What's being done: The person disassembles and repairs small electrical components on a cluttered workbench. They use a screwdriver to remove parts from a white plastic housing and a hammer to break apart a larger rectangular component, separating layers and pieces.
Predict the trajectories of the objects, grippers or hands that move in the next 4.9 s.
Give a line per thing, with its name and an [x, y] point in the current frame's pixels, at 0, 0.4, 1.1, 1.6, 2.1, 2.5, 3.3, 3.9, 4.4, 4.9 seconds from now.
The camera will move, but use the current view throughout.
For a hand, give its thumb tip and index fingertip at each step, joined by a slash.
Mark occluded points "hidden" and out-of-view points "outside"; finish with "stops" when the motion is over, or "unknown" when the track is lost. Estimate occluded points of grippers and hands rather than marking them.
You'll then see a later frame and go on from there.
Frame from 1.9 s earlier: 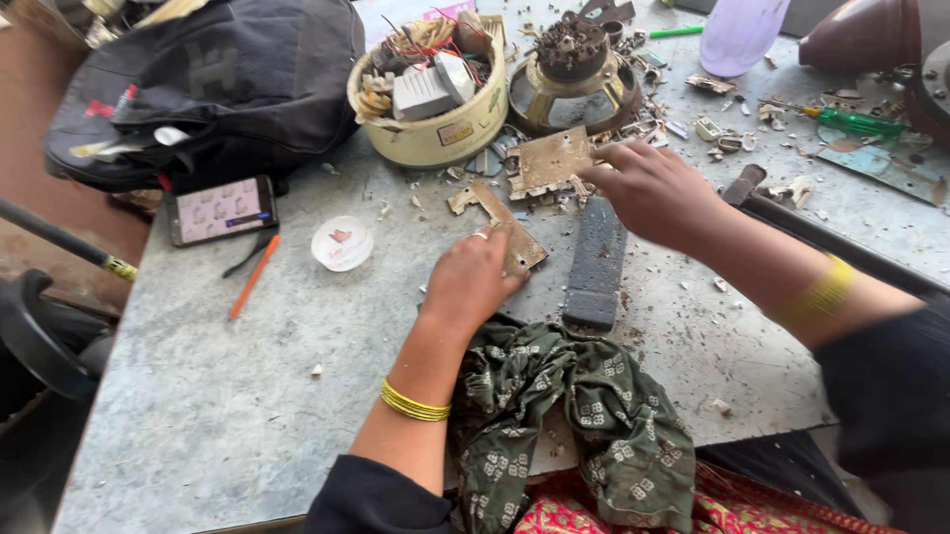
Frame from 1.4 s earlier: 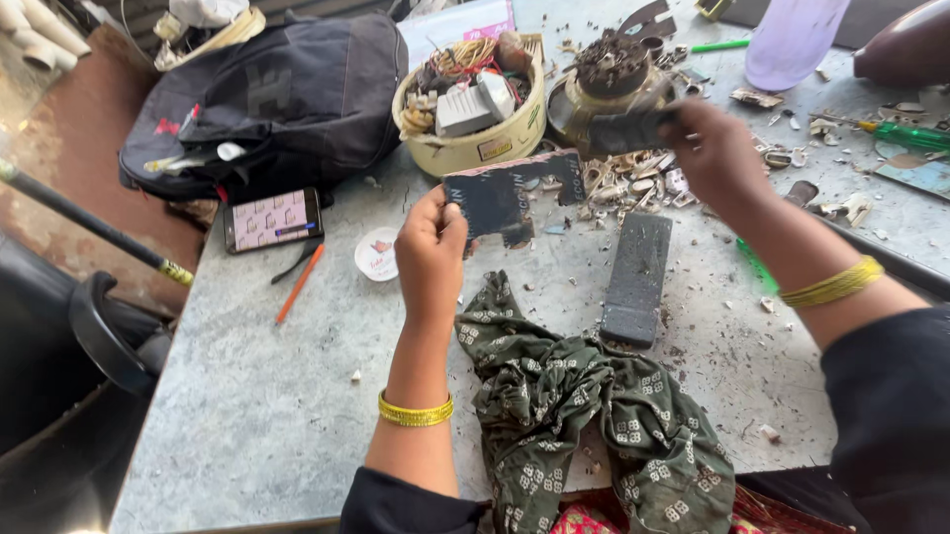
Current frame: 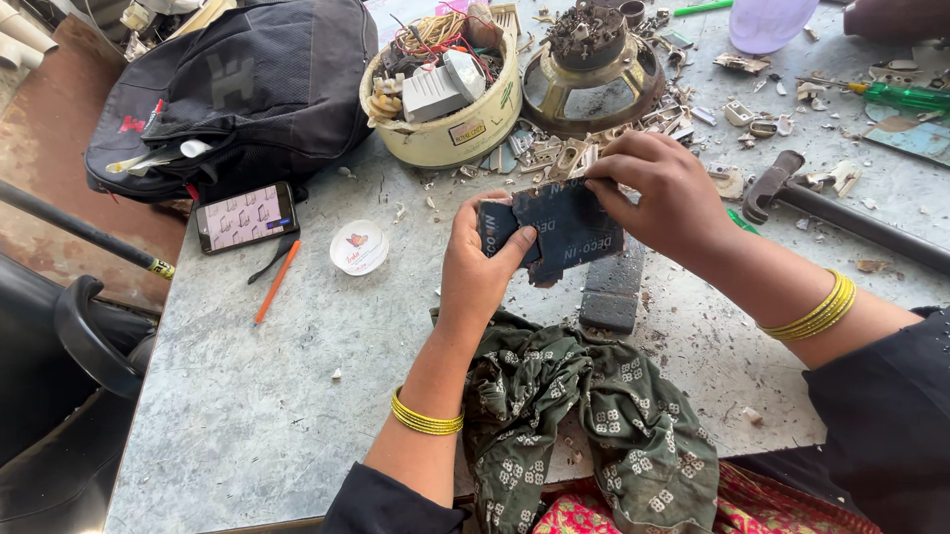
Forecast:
notched black and tan DECO-IN panel: [502, 230] [465, 285] stops
tan and black panel with metal fitting: [568, 225] [597, 233] [552, 272] [549, 245] [584, 239] [584, 236] [584, 240] [592, 246] [595, 228] [592, 245]
claw hammer with dark handle: [846, 220] [846, 220] [846, 220] [853, 231] [879, 239] [756, 304] [681, 322] [697, 317] [790, 231] [714, 327]
left hand: [533, 228]/[501, 195] [534, 233]/[535, 194] [545, 240]/[521, 204] [532, 235]/[531, 224] [572, 257]/[556, 215] [577, 259]/[582, 242] [578, 257]/[554, 269] [584, 256]/[574, 259] [582, 253]/[569, 261] [581, 252]/[577, 247]
right hand: [594, 185]/[591, 173] [589, 200]/[579, 188] [582, 243]/[563, 212] [820, 233]/[844, 194] [874, 233]/[872, 196] [782, 307]/[757, 251] [748, 303]/[696, 251] [755, 318]/[715, 276] [775, 274]/[755, 241] [752, 317]/[709, 267]

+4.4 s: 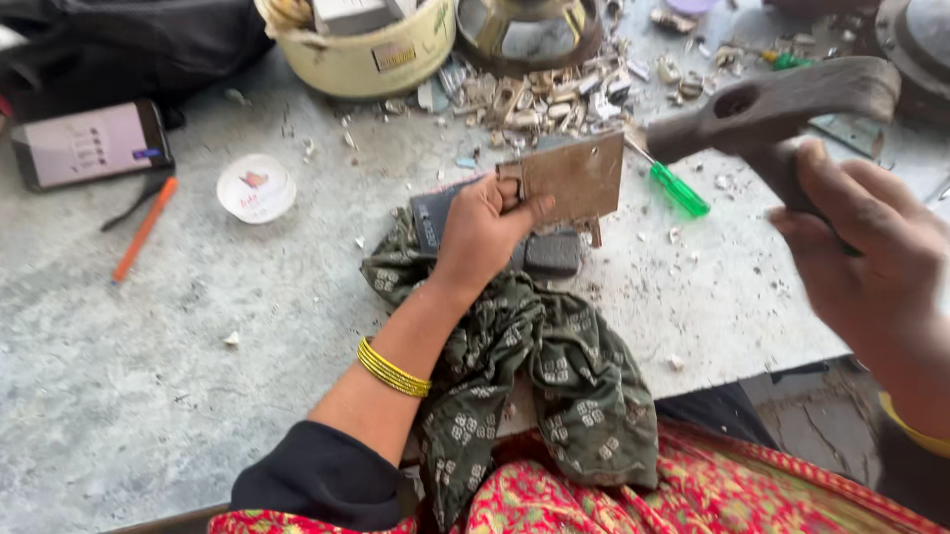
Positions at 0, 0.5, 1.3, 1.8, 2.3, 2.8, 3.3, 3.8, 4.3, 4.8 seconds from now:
tan and black panel with metal fitting: [563, 184] [558, 201] [553, 181] [502, 160] [469, 177] [478, 171] [478, 167] [467, 155] [447, 165] [471, 168]
claw hammer with dark handle: [794, 163] [713, 256] [726, 204] [732, 191] [771, 199] stops
green-handled screwdriver: [665, 179] [665, 179] [665, 179] [665, 179] [668, 194] [764, 226] [682, 402] [613, 142] [586, 199] [590, 201]
left hand: [547, 210]/[533, 218] [547, 208]/[541, 204] [535, 203]/[526, 207] [498, 180]/[498, 163] [455, 171]/[481, 165] [472, 177]/[490, 174] [477, 177]/[489, 177] [497, 177]/[502, 161] [484, 175]/[489, 173] [497, 179]/[499, 169]
right hand: [725, 230]/[710, 199] [701, 270]/[669, 223] [725, 246]/[705, 205] [715, 214]/[704, 182] [692, 209]/[702, 169] [688, 229]/[694, 170] [634, 239]/[625, 198] [624, 170]/[609, 128] [600, 220]/[572, 190] [601, 222]/[570, 189]

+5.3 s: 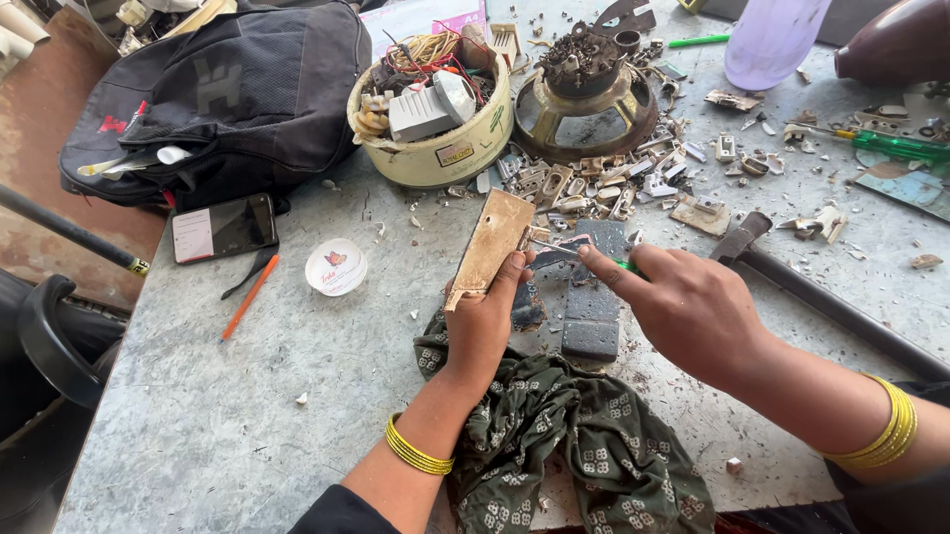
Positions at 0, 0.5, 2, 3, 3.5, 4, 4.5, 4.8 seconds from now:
tan and black panel with metal fitting: [493, 246] [510, 255] [507, 252] [505, 253] [505, 254] [502, 253] [494, 251] [463, 246]
green-handled screwdriver: [620, 266] [603, 274] [600, 273] [620, 274] [609, 287] [597, 280] [646, 263] [737, 164]
left hand: [518, 257]/[526, 245] [533, 262]/[537, 254] [529, 264]/[537, 261] [529, 266]/[538, 262] [536, 269]/[541, 265] [536, 269]/[541, 266] [527, 269]/[530, 267] [471, 251]/[487, 252]
right hand: [637, 292]/[584, 252] [616, 295]/[595, 258] [600, 294]/[577, 259] [630, 290]/[585, 256] [602, 305]/[576, 263] [632, 322]/[586, 266] [647, 284]/[602, 243] [727, 187]/[710, 175]

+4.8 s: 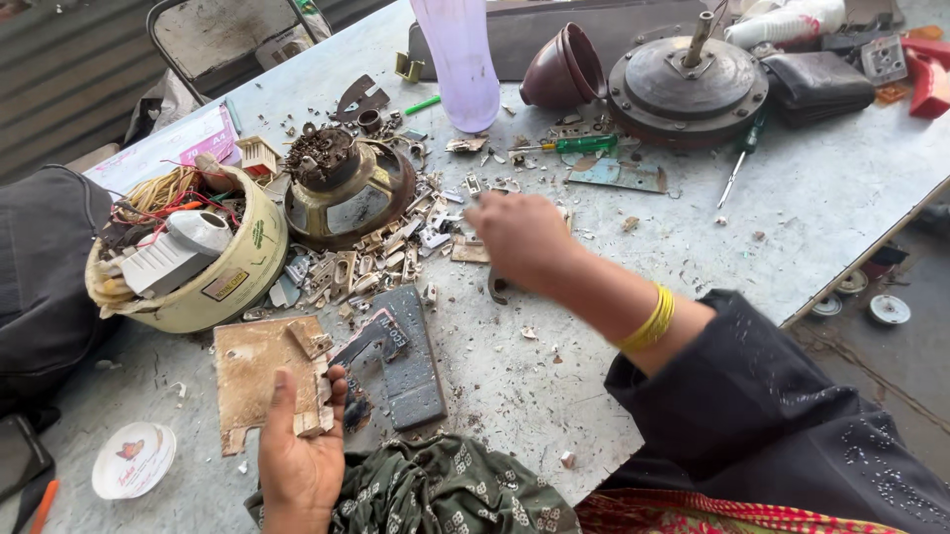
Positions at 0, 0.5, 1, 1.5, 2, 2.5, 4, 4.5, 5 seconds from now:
tan and black panel with metal fitting: [270, 378] [325, 359] [343, 363] [352, 366] [348, 364] [350, 368] [322, 370] [350, 349] [369, 351]
green-handled screwdriver: [475, 215] [441, 304] [398, 353] [407, 372] [414, 380] [416, 389] [423, 403] [472, 258] [525, 237]
left hand: [279, 381]/[303, 371] [339, 370]/[369, 357] [363, 375]/[384, 356] [367, 370]/[380, 352] [363, 367]/[388, 359] [363, 373]/[380, 359] [322, 373]/[357, 360] [364, 367]/[389, 375] [380, 367]/[383, 356]
right hand: [483, 232]/[470, 225] [420, 323]/[414, 298] [402, 366]/[374, 323] [405, 370]/[366, 337] [421, 368]/[413, 349] [416, 383]/[411, 359] [420, 377]/[402, 363] [478, 259]/[480, 239] [505, 223]/[521, 182]

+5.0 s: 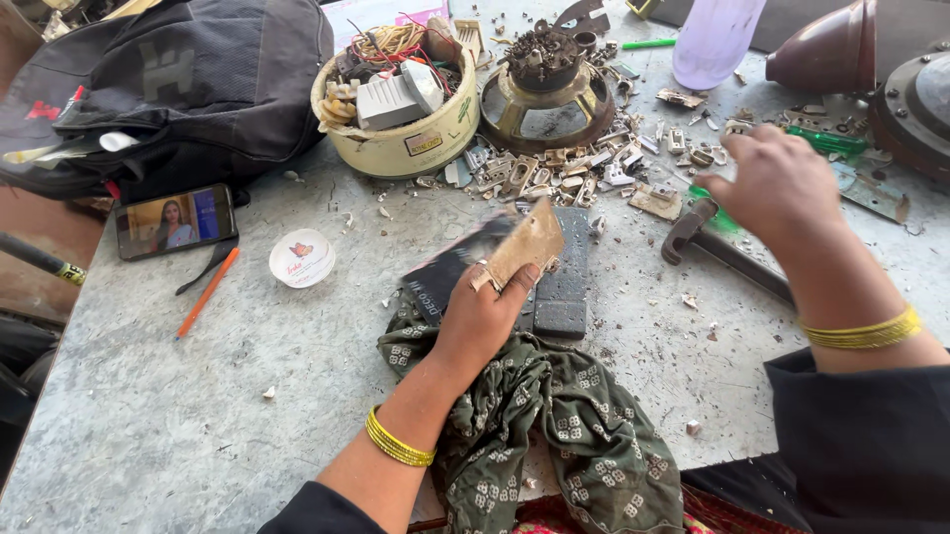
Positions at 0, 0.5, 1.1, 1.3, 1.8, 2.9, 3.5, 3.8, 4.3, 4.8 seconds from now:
tan and black panel with metal fitting: [524, 248] [525, 248] [523, 251] [525, 250] [538, 244] [527, 235] [519, 231] [520, 233] [508, 226] [522, 241]
claw hammer with dark handle: [742, 264] [725, 250] [755, 194] [762, 162] [683, 241] [704, 204] [677, 269] [679, 285] [664, 216] [704, 249]
left hand: [533, 266]/[530, 260] [534, 263]/[532, 251] [527, 251]/[534, 241] [528, 251]/[533, 233] [541, 253]/[547, 227] [532, 241]/[538, 220] [524, 240]/[530, 229] [523, 239]/[525, 226] [498, 222]/[491, 247] [513, 245]/[521, 241]
right hand: [693, 181]/[728, 145] [679, 250]/[699, 231] [740, 209]/[743, 196] [729, 214]/[730, 205] [645, 279]/[629, 251] [613, 255]/[605, 243] [592, 286]/[589, 262] [596, 273]/[593, 250] [624, 218]/[627, 193] [583, 276]/[564, 257]

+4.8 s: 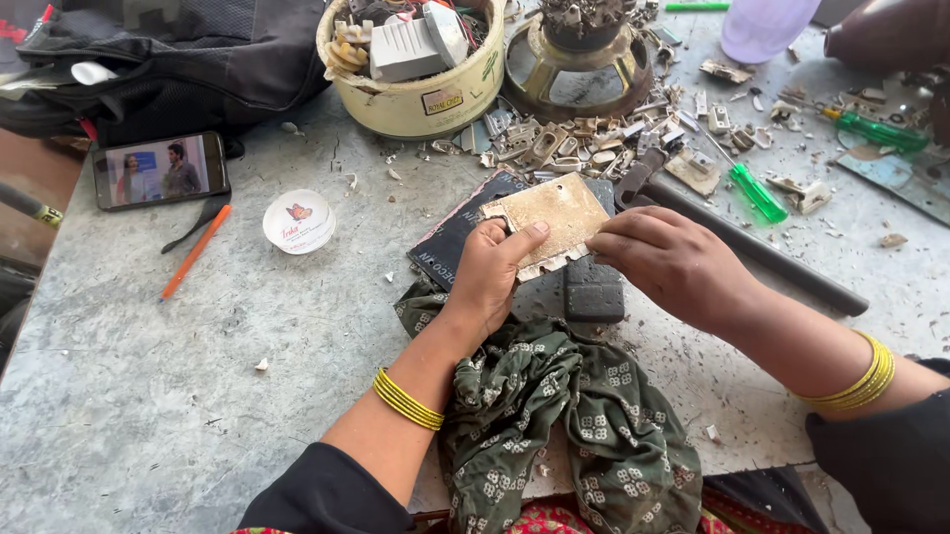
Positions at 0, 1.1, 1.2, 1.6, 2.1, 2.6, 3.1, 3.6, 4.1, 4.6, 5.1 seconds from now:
tan and black panel with metal fitting: [549, 223] [549, 242] [549, 242] [544, 218] [554, 205] [552, 202] [562, 208] [595, 232] [592, 262] [617, 263] [611, 256]
left hand: [540, 225]/[547, 222] [532, 236]/[555, 237] [534, 235]/[557, 236] [543, 226]/[555, 223] [556, 233]/[541, 282] [561, 237]/[564, 260] [570, 253]/[574, 265] [607, 283]/[580, 213] [597, 283]/[612, 225] [593, 296]/[632, 238] [596, 308]/[579, 209]
right hand: [612, 264]/[594, 243] [616, 261]/[600, 238] [617, 260]/[600, 238] [612, 251]/[601, 226] [605, 251]/[619, 234] [604, 255]/[607, 220] [608, 255]/[613, 228] [631, 230]/[641, 201] [642, 233]/[651, 203] [660, 236]/[655, 222] [682, 216]/[677, 211]

